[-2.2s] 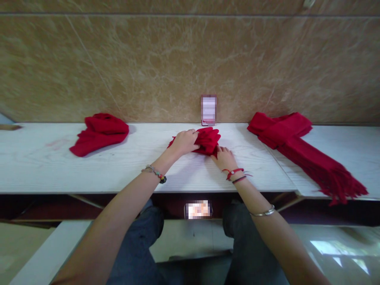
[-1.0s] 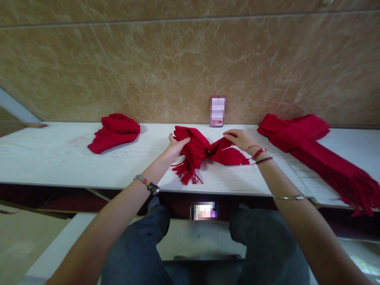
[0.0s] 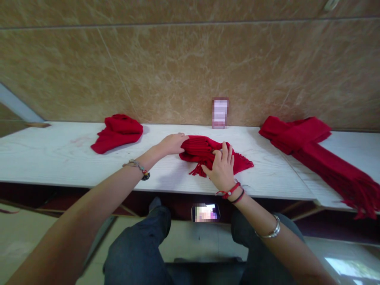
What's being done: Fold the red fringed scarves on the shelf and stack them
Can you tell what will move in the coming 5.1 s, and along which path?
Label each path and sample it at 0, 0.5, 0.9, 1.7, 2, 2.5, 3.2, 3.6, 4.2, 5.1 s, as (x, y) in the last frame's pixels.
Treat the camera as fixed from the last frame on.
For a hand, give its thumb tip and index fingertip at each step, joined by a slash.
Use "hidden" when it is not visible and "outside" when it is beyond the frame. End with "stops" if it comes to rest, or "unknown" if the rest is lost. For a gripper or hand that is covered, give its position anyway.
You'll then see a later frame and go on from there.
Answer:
red fringed scarf: (205, 150) (203, 148) (203, 140) (188, 154) (191, 160) (190, 156) (185, 159) (179, 153) (180, 154) (178, 157)
left hand: (183, 148)/(188, 143) (188, 147)/(187, 144) (179, 140)/(180, 136) (139, 146)/(144, 140) (139, 160)/(142, 154) (133, 162)/(138, 156) (166, 166)/(174, 149) (202, 166)/(206, 159) (183, 161)/(198, 156) (197, 166)/(210, 159)
right hand: (203, 165)/(211, 153) (211, 152)/(217, 150) (225, 155)/(222, 148) (249, 157)/(244, 157) (224, 145)/(216, 134) (232, 148)/(226, 148) (229, 175)/(225, 157) (243, 166)/(234, 156) (239, 170)/(231, 160) (247, 168)/(239, 155)

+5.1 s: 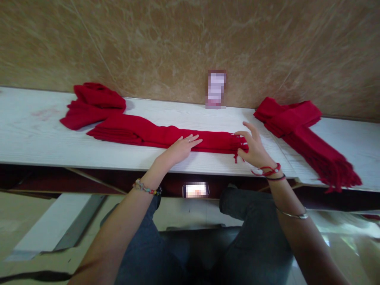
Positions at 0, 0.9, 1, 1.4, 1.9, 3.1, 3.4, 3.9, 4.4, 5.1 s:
left hand: (188, 146)/(202, 140) (194, 141)/(202, 135) (196, 142)/(203, 136) (201, 141)/(205, 141) (203, 146)/(211, 142) (213, 150)/(215, 139) unknown
right hand: (239, 149)/(232, 136) (230, 141)/(220, 133) (231, 141)/(222, 131) (231, 145)/(226, 133) (259, 137)/(248, 131) (237, 147)/(233, 149) (258, 143)/(254, 146) (243, 146)/(237, 145) (241, 148)/(236, 151) (236, 146)/(231, 147)

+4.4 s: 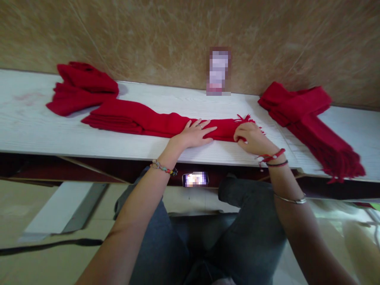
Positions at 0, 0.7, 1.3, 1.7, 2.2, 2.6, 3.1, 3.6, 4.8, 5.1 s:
right hand: (243, 137)/(238, 140) (238, 135)/(232, 136) (236, 133)/(231, 133) (264, 130)/(258, 130) (257, 135)/(250, 134) (239, 134)/(233, 134) (252, 132)/(245, 132) (262, 135)/(256, 135) (261, 124)/(255, 126) (235, 127)/(231, 130)

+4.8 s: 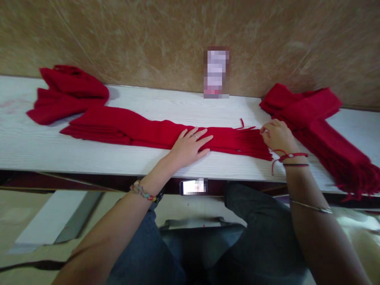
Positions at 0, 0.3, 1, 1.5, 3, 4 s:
right hand: (263, 132)/(257, 133) (235, 134)/(230, 137) (240, 130)/(236, 131) (230, 144)/(230, 128) (241, 148)/(232, 144) (242, 149)/(231, 145)

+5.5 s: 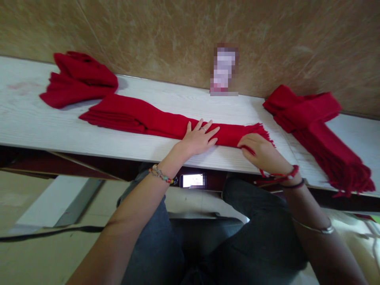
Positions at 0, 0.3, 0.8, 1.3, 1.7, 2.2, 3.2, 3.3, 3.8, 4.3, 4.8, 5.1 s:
right hand: (249, 145)/(241, 147) (272, 144)/(269, 150) (235, 137)/(235, 126) (259, 134)/(257, 130) (236, 138)/(234, 128) (258, 129)/(255, 121) (269, 133)/(263, 130) (269, 130)/(263, 126) (260, 138)/(257, 140) (264, 134)/(257, 134) (272, 134)/(268, 132) (244, 135)/(237, 127)

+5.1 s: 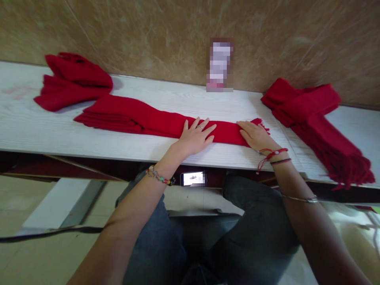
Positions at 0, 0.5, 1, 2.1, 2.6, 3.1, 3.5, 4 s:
red fringed scarf: (173, 124) (174, 126) (172, 124) (198, 126) (199, 127) stops
left hand: (213, 136)/(215, 126) (214, 137)/(216, 126) (207, 134)/(206, 123) (170, 124)/(180, 123) (172, 135)/(182, 128) (204, 132)/(205, 121) unknown
right hand: (242, 131)/(235, 124) (256, 124)/(253, 115) (224, 133)/(221, 123) (231, 138)/(219, 132) (239, 138)/(223, 132) (255, 137)/(237, 129) (271, 131)/(255, 120) (277, 140)/(261, 128)

